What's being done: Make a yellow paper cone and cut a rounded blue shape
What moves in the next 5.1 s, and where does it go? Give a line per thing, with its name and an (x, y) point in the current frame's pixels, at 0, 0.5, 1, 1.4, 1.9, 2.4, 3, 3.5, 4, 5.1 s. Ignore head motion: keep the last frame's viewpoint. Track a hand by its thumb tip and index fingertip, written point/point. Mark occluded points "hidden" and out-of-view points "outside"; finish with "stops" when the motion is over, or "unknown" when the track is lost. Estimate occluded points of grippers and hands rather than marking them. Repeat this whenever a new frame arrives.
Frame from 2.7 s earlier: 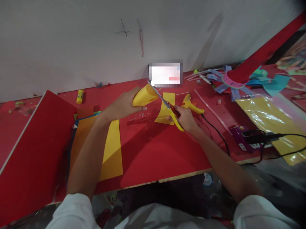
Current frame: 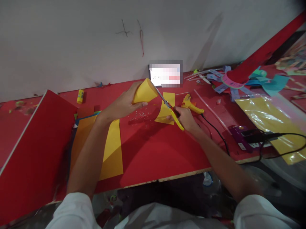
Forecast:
yellow paper cone: (141, 96) (139, 101) (141, 109) (149, 106) (145, 104) (140, 87) (141, 91) (140, 90) (142, 83) (142, 89)
left hand: (150, 103)/(146, 83) (148, 109)/(148, 95) (149, 103)/(146, 82) (153, 115)/(151, 99) (146, 110)/(142, 102) (143, 95)/(136, 78) (142, 100)/(141, 83) (144, 99)/(140, 84) (149, 89)/(142, 74) (144, 97)/(144, 78)
right hand: (165, 115)/(176, 117) (164, 117)/(174, 116) (164, 115)/(177, 116) (165, 112)/(179, 115) (164, 112)/(179, 115) (168, 110)/(172, 112) (166, 113)/(172, 116) (166, 112)/(177, 115) (167, 110)/(175, 115) (166, 113)/(171, 115)

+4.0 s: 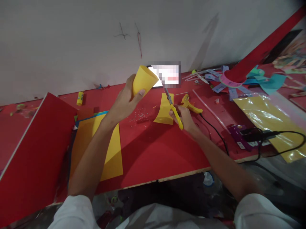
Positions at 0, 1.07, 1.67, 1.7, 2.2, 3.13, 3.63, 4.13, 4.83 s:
yellow paper cone: (140, 85) (140, 90) (142, 91) (142, 90) (140, 89) (138, 94) (142, 89) (141, 93) (140, 94)
left hand: (147, 91)/(140, 76) (142, 98)/(142, 79) (145, 97)/(142, 80) (145, 97)/(143, 80) (147, 98)/(141, 78) (146, 104)/(144, 82) (149, 96)/(143, 73) (151, 104)/(144, 76) (149, 104)/(144, 77)

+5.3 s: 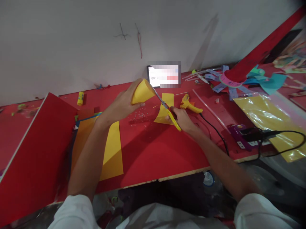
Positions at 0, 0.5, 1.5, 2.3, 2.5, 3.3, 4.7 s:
yellow paper cone: (139, 95) (137, 100) (133, 110) (128, 111) (129, 111) (133, 116) (133, 93)
scissors with yellow and red handles: (166, 107) (166, 108) (165, 110) (164, 113) (164, 113) (164, 114) (171, 106)
left hand: (148, 104)/(144, 78) (147, 110)/(147, 89) (141, 122)/(142, 114) (134, 122)/(135, 114) (135, 123)/(131, 118) (137, 129)/(141, 121) (139, 91)/(137, 80)

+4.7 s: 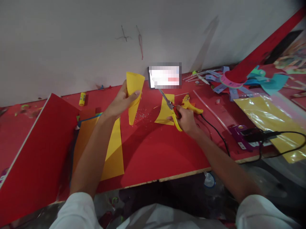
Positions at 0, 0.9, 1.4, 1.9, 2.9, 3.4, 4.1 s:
yellow paper cone: (134, 94) (136, 97) (133, 106) (135, 104) (138, 102) (138, 97) (140, 95)
scissors with yellow and red handles: (172, 107) (171, 106) (166, 112) (167, 112) (168, 110) (167, 108) (169, 107)
left hand: (140, 91)/(138, 81) (146, 106)/(143, 89) (142, 116)/(146, 105) unknown

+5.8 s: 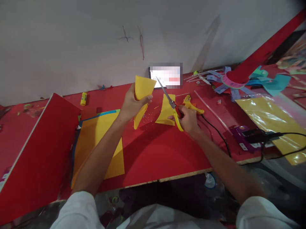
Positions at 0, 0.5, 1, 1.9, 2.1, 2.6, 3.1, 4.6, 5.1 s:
yellow paper cone: (142, 97) (143, 97) (132, 106) (133, 107) (133, 105) (136, 104) (136, 103) (141, 94) (143, 94)
scissors with yellow and red handles: (173, 106) (174, 105) (167, 112) (166, 113) (166, 112) (167, 111) (167, 110) stops
left hand: (153, 94)/(147, 84) (155, 98)/(147, 85) (138, 115)/(144, 103) (139, 117)/(146, 103) (141, 113)/(146, 96) (147, 110)/(149, 95) (146, 110)/(148, 95) (147, 99)/(143, 79) (148, 98)/(143, 78)
right hand: (167, 114)/(178, 116) (168, 113)/(179, 115) (166, 122)/(171, 115) (165, 121)/(172, 117) (166, 120)/(170, 114) (166, 118)/(173, 116) stops

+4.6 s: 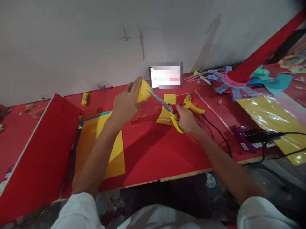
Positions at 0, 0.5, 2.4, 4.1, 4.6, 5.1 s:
left hand: (147, 99)/(143, 79) (148, 98)/(144, 78) (150, 101)/(144, 85) unknown

